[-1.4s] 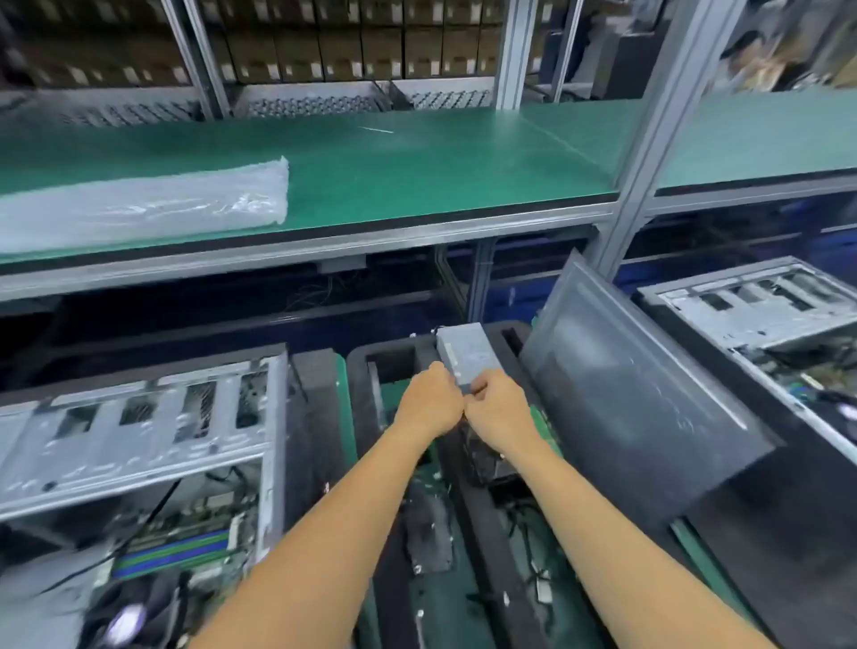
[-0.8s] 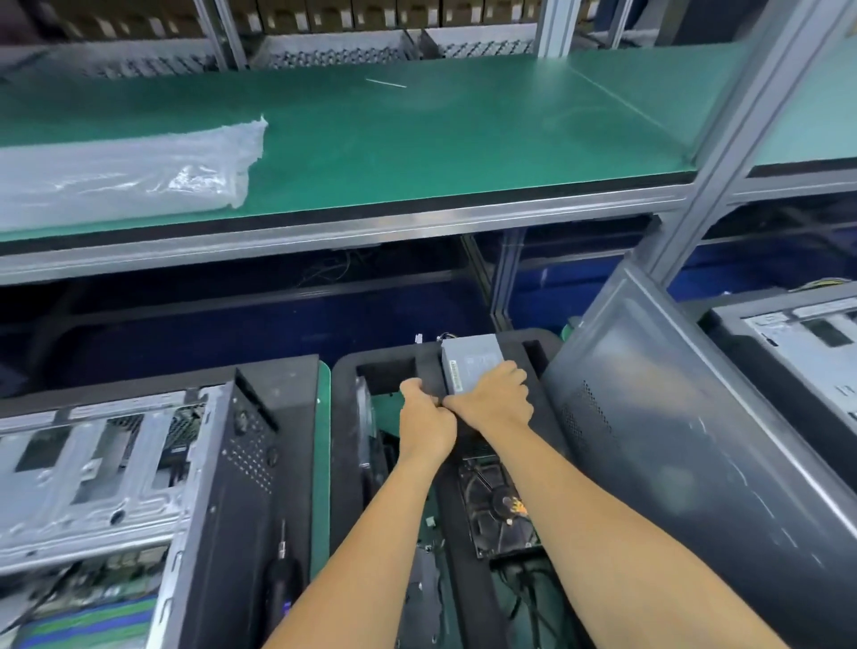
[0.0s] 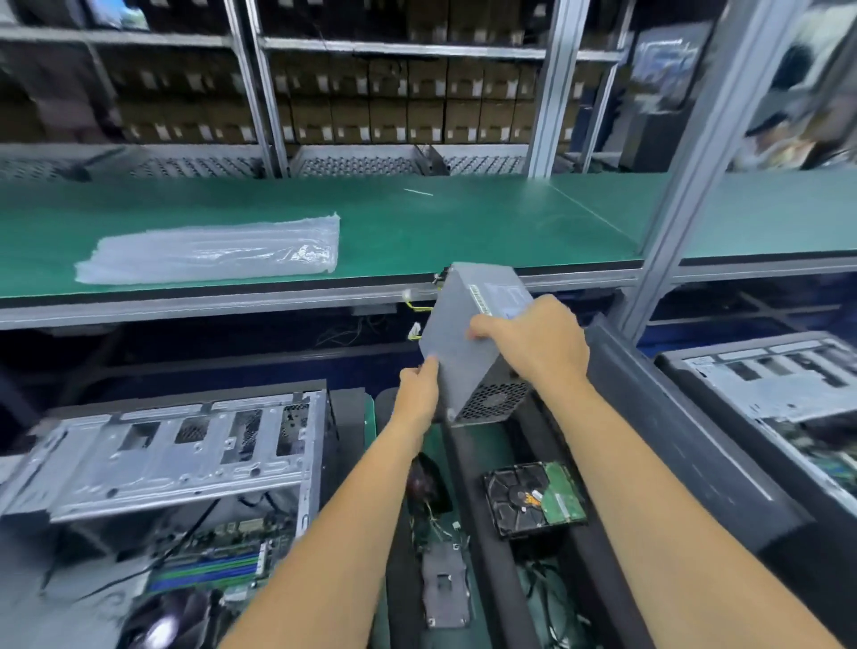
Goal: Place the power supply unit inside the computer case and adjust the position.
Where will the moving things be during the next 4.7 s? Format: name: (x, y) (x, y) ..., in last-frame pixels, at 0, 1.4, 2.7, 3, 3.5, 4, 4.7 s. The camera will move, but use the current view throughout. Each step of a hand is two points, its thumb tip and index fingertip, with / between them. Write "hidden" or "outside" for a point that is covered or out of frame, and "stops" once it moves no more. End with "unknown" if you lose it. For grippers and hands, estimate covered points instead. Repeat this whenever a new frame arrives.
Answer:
grey metal power supply unit: (475, 344) outside outside outside outside outside outside
left hand: (434, 354)/(444, 375) outside (34, 593)/(33, 574) (60, 565)/(37, 578) (72, 556)/(57, 566) (74, 559)/(46, 594) (72, 542)/(31, 586)
right hand: (470, 327)/(515, 326) (39, 570)/(23, 591) (30, 576)/(38, 632) (99, 556)/(89, 594) (104, 570)/(93, 591) (105, 559)/(105, 578) (100, 571)/(103, 592)

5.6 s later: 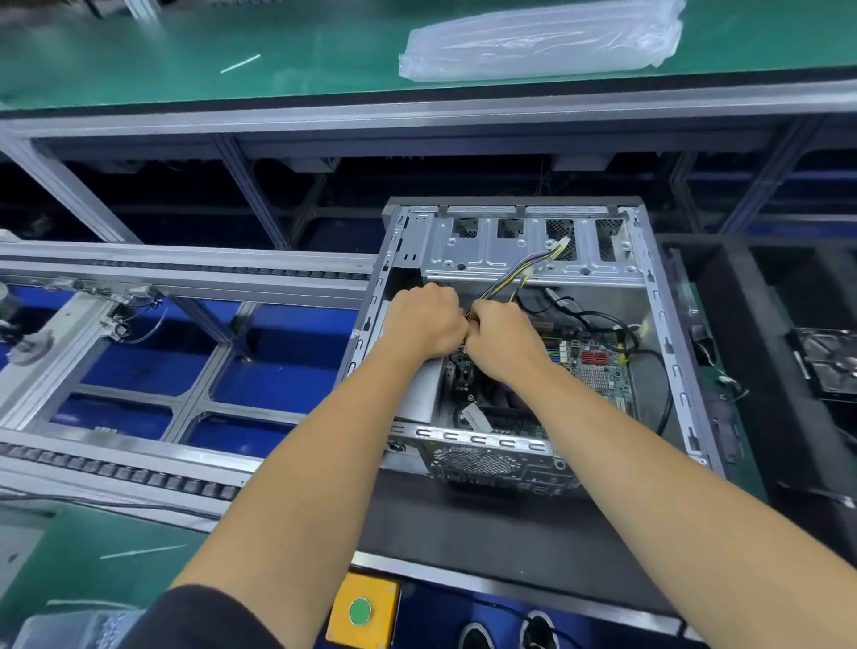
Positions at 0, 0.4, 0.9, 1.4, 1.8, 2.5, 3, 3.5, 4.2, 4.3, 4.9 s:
grey metal power supply unit: (419, 385) (424, 375) (423, 382) (423, 380) (427, 379) (413, 377) (401, 377) (400, 384) stops
left hand: (458, 301)/(442, 313) (457, 290)/(441, 306) (453, 290)/(435, 306) (452, 288)/(437, 308) (455, 277)/(444, 302) (450, 290)/(460, 287) (448, 283)/(447, 285) (449, 283)/(430, 319) (444, 292)/(433, 314) (447, 291)/(437, 316) (453, 282)/(437, 314)
right hand: (479, 323)/(479, 334) (472, 322)/(475, 333) (437, 375)/(443, 314) (429, 371)/(431, 330) (425, 361)/(432, 308) (422, 354)/(428, 338) (410, 356)/(411, 318) (411, 355)/(416, 350) (413, 354)/(407, 342) (416, 353)/(412, 343) (426, 397)/(431, 346)

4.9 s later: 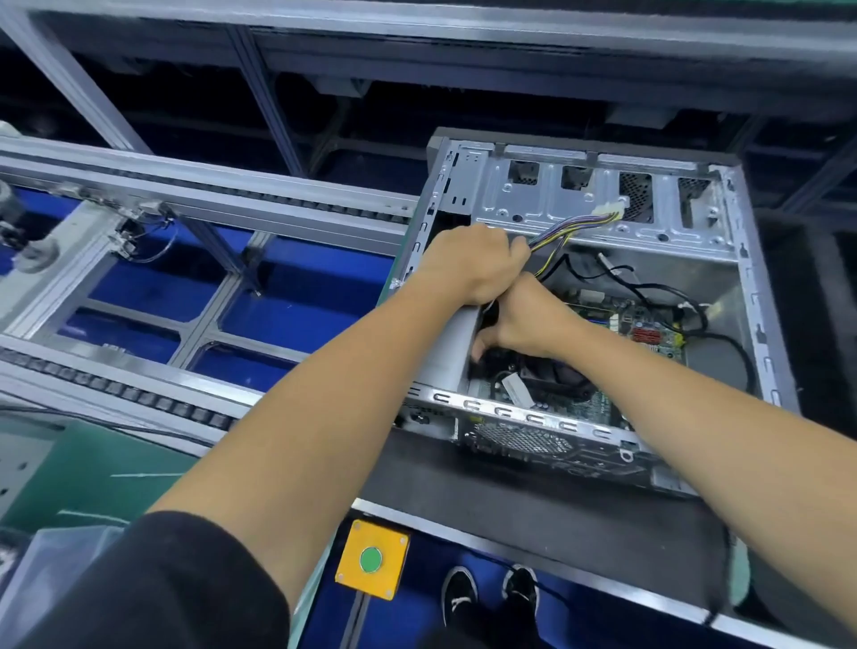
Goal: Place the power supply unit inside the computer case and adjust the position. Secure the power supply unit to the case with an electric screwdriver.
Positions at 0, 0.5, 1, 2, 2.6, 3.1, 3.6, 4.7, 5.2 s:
grey metal power supply unit: (450, 348) (456, 353) (456, 358) (440, 342) (444, 345) (439, 330) stops
left hand: (514, 232)/(490, 267) (511, 237)/(482, 261) (502, 242)/(479, 259) (488, 285)/(469, 303) (484, 291)/(483, 305) (512, 227)/(513, 224) (620, 262)/(619, 230) outside (785, 405)/(770, 390)
right hand: (465, 357)/(473, 302) (476, 332)/(472, 304) (477, 322)/(478, 307) (480, 342)/(507, 321) (496, 320)/(498, 325) (608, 252)/(600, 251) (740, 307)/(770, 239) outside outside

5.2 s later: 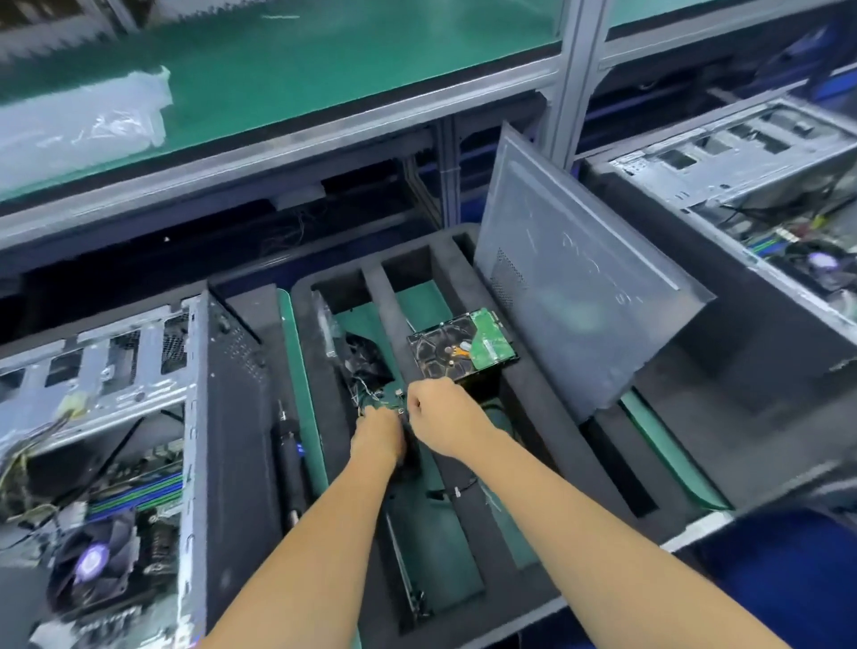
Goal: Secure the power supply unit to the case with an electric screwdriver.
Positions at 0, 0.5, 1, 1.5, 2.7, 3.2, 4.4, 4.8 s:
black corded electric screwdriver: (291, 468) (291, 468) (291, 468) (291, 468) (291, 468) (291, 468) (302, 458) outside
left hand: (388, 430)/(387, 416) (377, 409)/(376, 396) (378, 419)/(386, 419) (381, 419)/(389, 418) (377, 409)/(372, 421) (366, 406)/(381, 398) (162, 413)/(160, 426) (52, 432)/(65, 442)
right hand: (423, 403)/(420, 410) (410, 404)/(408, 412) (405, 403)/(407, 407) (406, 403)/(408, 407) (384, 407)/(387, 417) (386, 398)/(382, 407) (271, 420)/(301, 422) outside/(11, 609)

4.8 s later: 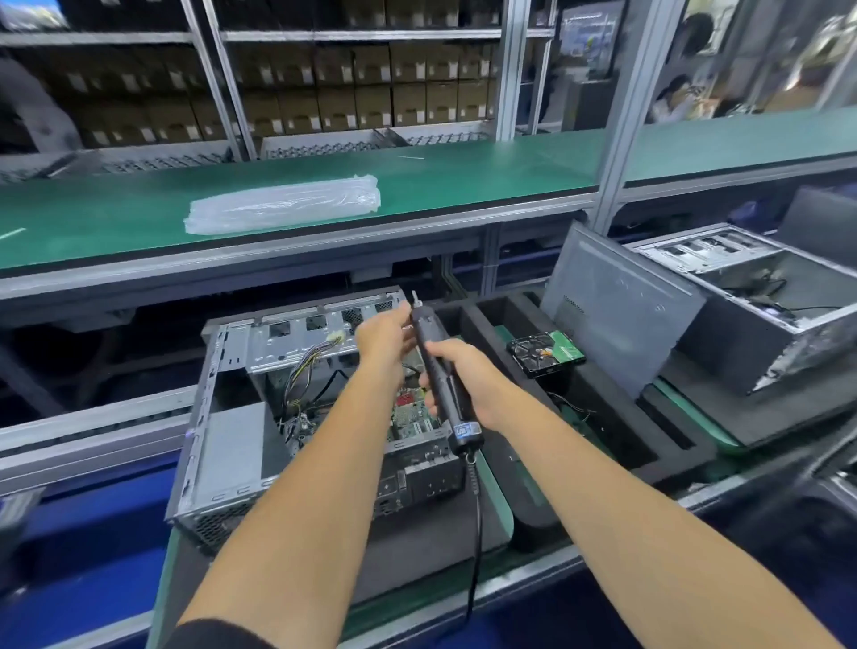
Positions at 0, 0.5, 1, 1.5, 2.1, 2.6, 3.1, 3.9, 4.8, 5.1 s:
black corded electric screwdriver: (445, 375) (359, 536) (289, 624) outside outside outside outside outside outside outside
left hand: (410, 307)/(412, 314) (305, 404)/(304, 420) (247, 480)/(243, 486) (199, 513)/(199, 526) (195, 517)/(195, 526) (201, 521)/(201, 523) (181, 531)/(181, 531) (193, 544)/(197, 548) (193, 540)/(214, 530) (199, 535)/(217, 528)
right hand: (422, 346)/(421, 362) (318, 557)/(322, 487) outside/(267, 543) outside/(240, 566) outside/(219, 600) outside/(215, 603) outside/(190, 619) outside/(202, 621) outside/(180, 617) outside/(183, 618)

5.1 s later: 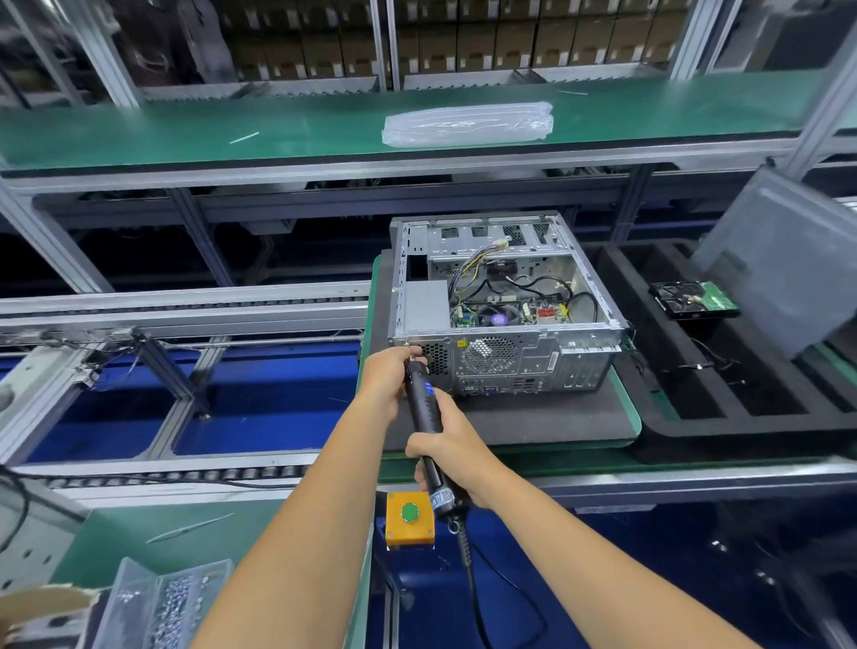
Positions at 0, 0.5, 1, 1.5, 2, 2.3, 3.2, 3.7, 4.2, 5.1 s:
black corded electric screwdriver: (430, 434) (418, 436) (414, 436) (411, 435) (415, 434) (416, 437) (418, 435) (421, 434) (417, 435) (412, 429)
left hand: (409, 354)/(422, 352) (406, 354)/(418, 352) (405, 354)/(419, 352) (404, 351)/(416, 353) (409, 350)/(415, 351) (410, 352)/(414, 351) (445, 299)/(425, 275) (443, 302)/(423, 290) (431, 297)/(422, 292) (423, 295)/(422, 298)
right hand: (405, 447)/(415, 391) (393, 444)/(404, 395) (388, 442)/(397, 398) (382, 440)/(394, 394) (382, 443)/(398, 396) (386, 444)/(400, 394) (389, 432)/(422, 380) (390, 430)/(420, 380) (386, 434)/(429, 374) (379, 428)/(398, 406)

